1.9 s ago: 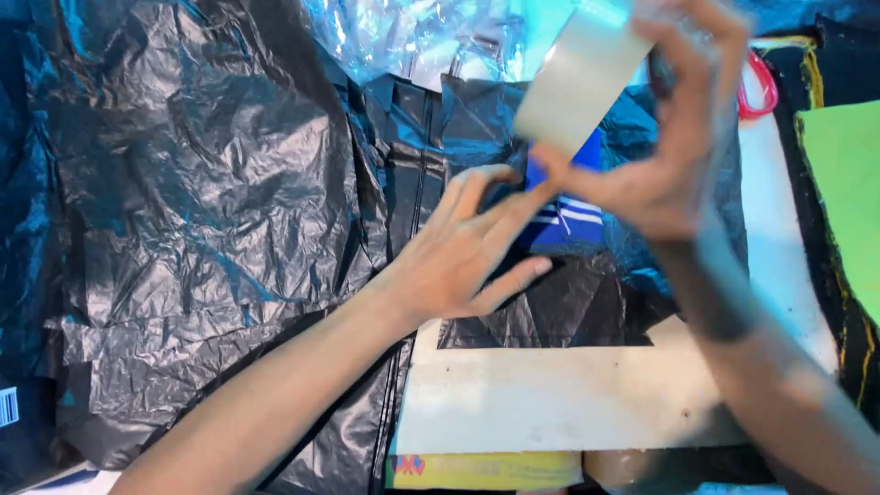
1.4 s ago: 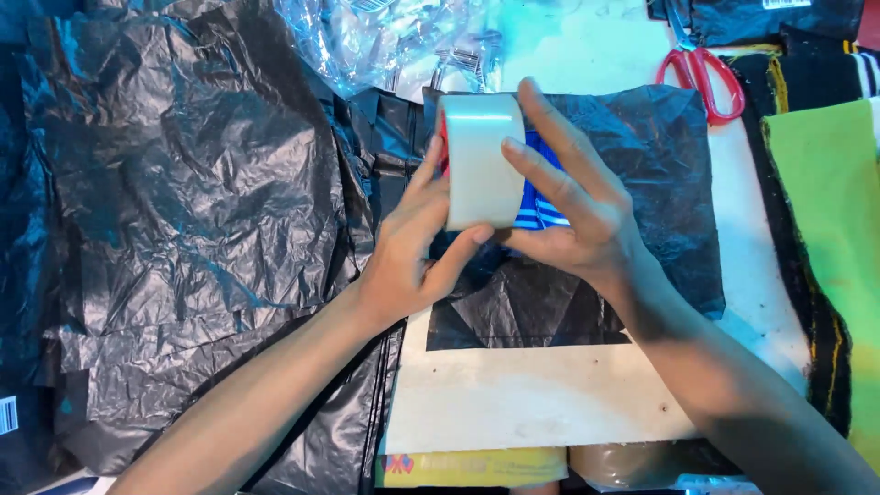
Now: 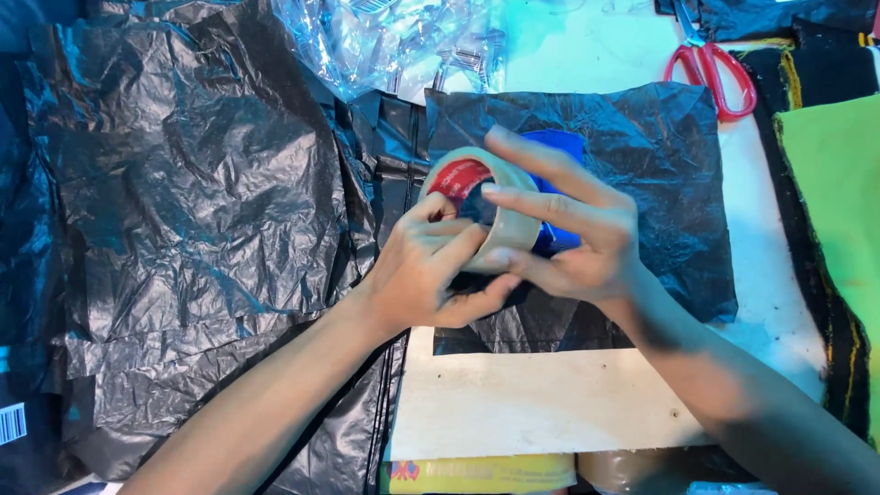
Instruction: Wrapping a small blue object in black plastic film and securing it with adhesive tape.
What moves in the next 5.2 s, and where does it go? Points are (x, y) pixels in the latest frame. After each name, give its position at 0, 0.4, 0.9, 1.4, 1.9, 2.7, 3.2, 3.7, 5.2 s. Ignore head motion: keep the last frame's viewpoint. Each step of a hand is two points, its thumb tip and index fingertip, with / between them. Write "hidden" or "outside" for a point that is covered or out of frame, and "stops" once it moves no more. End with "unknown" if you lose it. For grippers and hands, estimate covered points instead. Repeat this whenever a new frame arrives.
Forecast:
roll of clear packing tape: (480, 209) (472, 213) (473, 213) (470, 213) (470, 212) (472, 213) (470, 215) (469, 207) (442, 185)
left hand: (515, 274)/(472, 268) (515, 263)/(484, 254) (514, 266)/(487, 245) (515, 271)/(477, 257) (514, 264)/(476, 256) (517, 266)/(474, 258) (516, 268)/(481, 251) (515, 254)/(472, 251) (490, 199)/(476, 211)
right hand: (492, 258)/(488, 193) (500, 237)/(486, 221) (503, 241)/(491, 232) (513, 237)/(494, 230) (512, 242)/(490, 217) (515, 246)/(494, 214) (529, 241)/(491, 226) (523, 207)/(503, 169) (511, 209)/(515, 204)

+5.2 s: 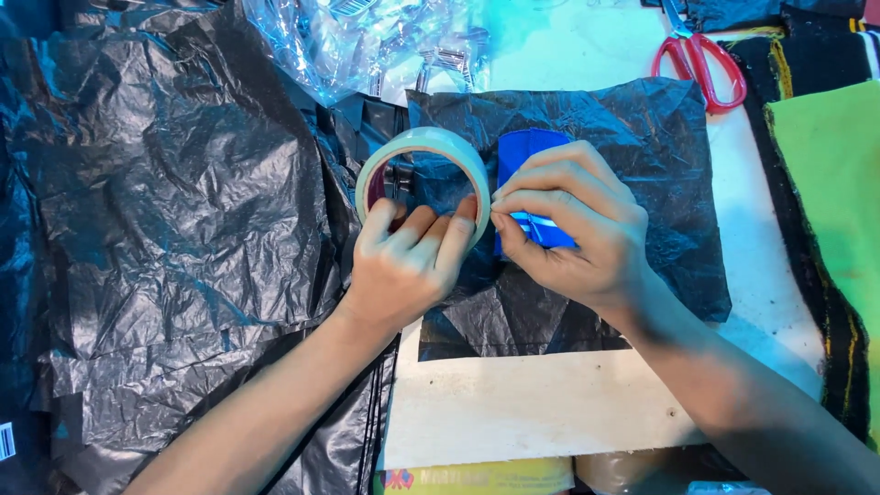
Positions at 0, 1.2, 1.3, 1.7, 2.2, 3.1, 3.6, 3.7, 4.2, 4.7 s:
roll of clear packing tape: (424, 190) (425, 192) (426, 191) (424, 189) (421, 187) (431, 194) (429, 193) (434, 199) (483, 163) (445, 189)
left hand: (473, 202)/(459, 215) (475, 202)/(452, 232) (476, 202)/(451, 236) (474, 206)/(463, 208) (472, 205)/(464, 201) (479, 207)/(460, 228) (452, 199)/(436, 235) (483, 248)/(428, 229) (507, 259)/(422, 149) (476, 260)/(421, 132)
right hand: (491, 214)/(496, 208) (489, 218)/(492, 201) (490, 211)/(495, 199) (492, 208)/(497, 206) (485, 213)/(489, 194) (501, 203)/(508, 213) (496, 214)/(498, 185) (492, 218)/(472, 183) (497, 228)/(509, 178) (495, 213)/(495, 165)

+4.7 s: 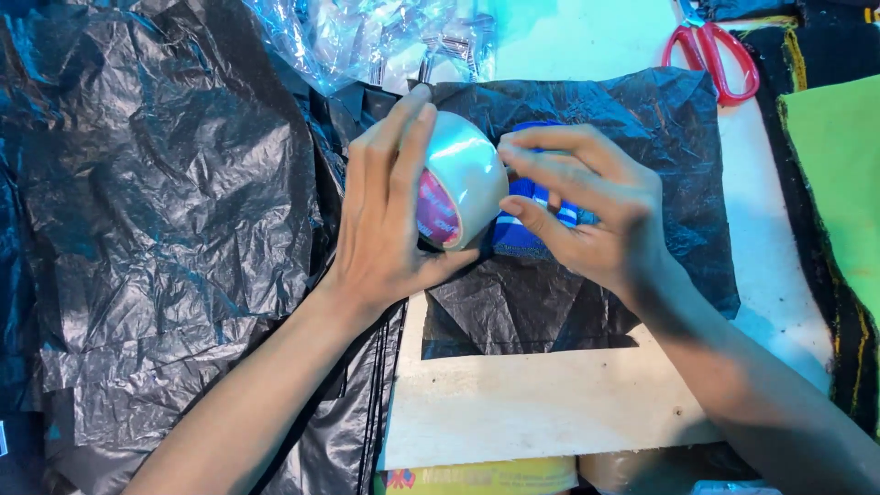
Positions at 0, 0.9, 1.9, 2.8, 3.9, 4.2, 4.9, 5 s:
left hand: (483, 254)/(427, 119) (487, 261)/(457, 136) (489, 240)/(433, 117) (491, 244)/(434, 120) (490, 264)/(441, 115) (491, 253)/(431, 114) (486, 228)/(417, 101) (484, 227)/(412, 99)
right hand: (502, 205)/(503, 155) (502, 191)/(511, 183) (497, 185)/(492, 171) (499, 182)/(501, 161) (497, 221)/(524, 191) (499, 199)/(496, 174) (502, 210)/(504, 206) (505, 223)/(505, 216)

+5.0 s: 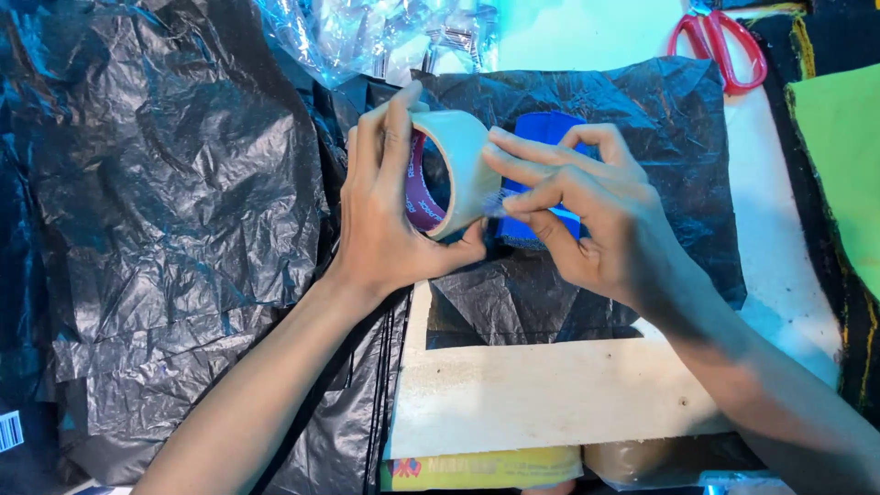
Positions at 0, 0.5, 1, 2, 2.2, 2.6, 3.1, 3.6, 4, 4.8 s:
roll of clear packing tape: (452, 175) (448, 175) (459, 193) (423, 189) (426, 188) (427, 188) (438, 194) (452, 204) (467, 200) (469, 191)
red-handled scissors: (711, 32) (711, 32) (711, 32) (706, 35) (712, 35) (680, 53) (561, 123) (555, 127) (563, 143) (612, 116)
left hand: (487, 219)/(415, 91) (495, 221)/(410, 96) (489, 270)/(507, 244) (422, 168)/(423, 129) (424, 173)/(432, 130) (434, 181)/(430, 116) (470, 226)/(411, 116) (494, 246)/(451, 149) (498, 248)/(460, 181) (486, 248)/(479, 230)
right hand: (508, 215)/(509, 207) (515, 205)/(509, 201) (522, 207)/(523, 189) (683, 54)/(732, 48) (699, 44)/(732, 57) outside/(808, 38) (502, 170)/(532, 146) (493, 173)/(522, 142) (497, 197)/(544, 181) (510, 167)/(557, 136)

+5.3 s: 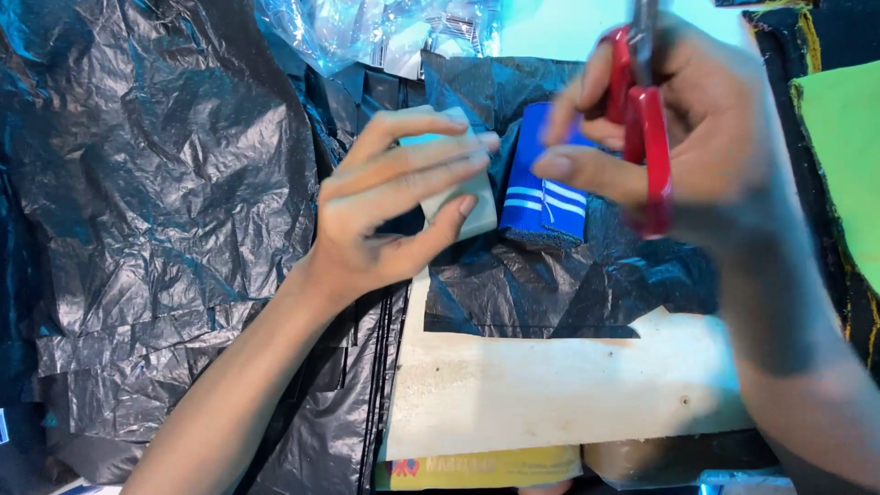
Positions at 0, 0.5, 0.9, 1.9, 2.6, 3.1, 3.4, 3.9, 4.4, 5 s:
roll of clear packing tape: (451, 176) (450, 187) (455, 190) (460, 189) (454, 178) (461, 186) (459, 121) (761, 22) stops
red-handled scissors: (639, 85) (598, 155) (583, 172) (580, 174) (690, 83) (670, 78) stops
small piece of clear tape: hidden hidden hidden (503, 199) (436, 82) (445, 86) (377, 84) (467, 162) (465, 187) (544, 173)
left hand: (473, 197)/(484, 163) (471, 212)/(472, 143) (482, 241)/(501, 184) (493, 246)/(512, 202) (464, 185)/(425, 89) (443, 174)/(427, 87) (426, 196)/(426, 151) (459, 181)/(424, 81) (476, 203)/(464, 115) (469, 222)/(476, 141)
right hand: (551, 169)/(581, 111) (579, 229)/(591, 127) (576, 218)/(593, 156) (564, 194)/(594, 161) (676, 121)/(707, 71) (556, 187)/(571, 116) (530, 173)/(512, 175) (775, 20)/(778, 6) (486, 193)/(479, 178) (560, 174)/(562, 175)

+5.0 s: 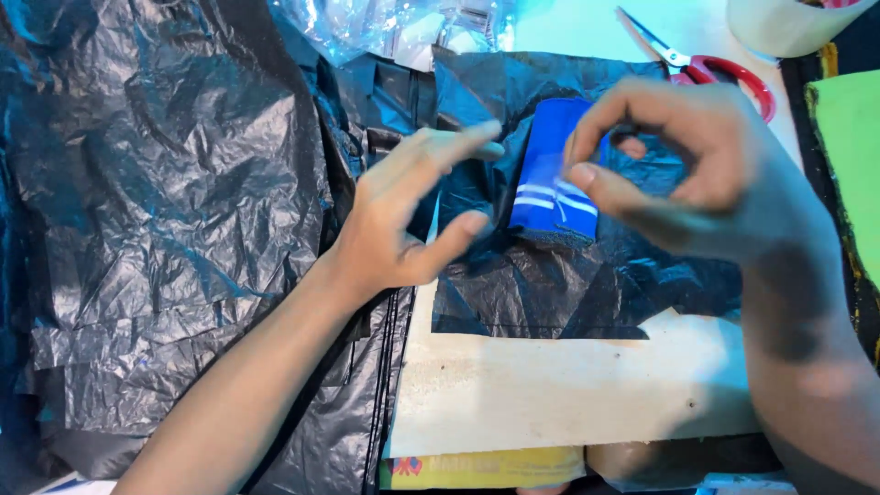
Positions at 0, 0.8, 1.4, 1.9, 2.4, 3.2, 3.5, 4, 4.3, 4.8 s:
left hand: (485, 216)/(494, 134) (520, 245)/(555, 214) (516, 228)/(551, 210) (514, 243)/(548, 201) (520, 236)/(535, 194) (521, 239)/(532, 195) (518, 242)/(534, 180) (511, 243)/(525, 190) stops
right hand: (579, 170)/(579, 171) (563, 162)/(565, 114) (557, 168)/(571, 117) (555, 165)/(570, 114) (563, 164)/(592, 115) (588, 160)/(607, 125) (580, 159)/(613, 123) (568, 166)/(606, 119) (577, 154)/(616, 120) (679, 127)/(707, 74)

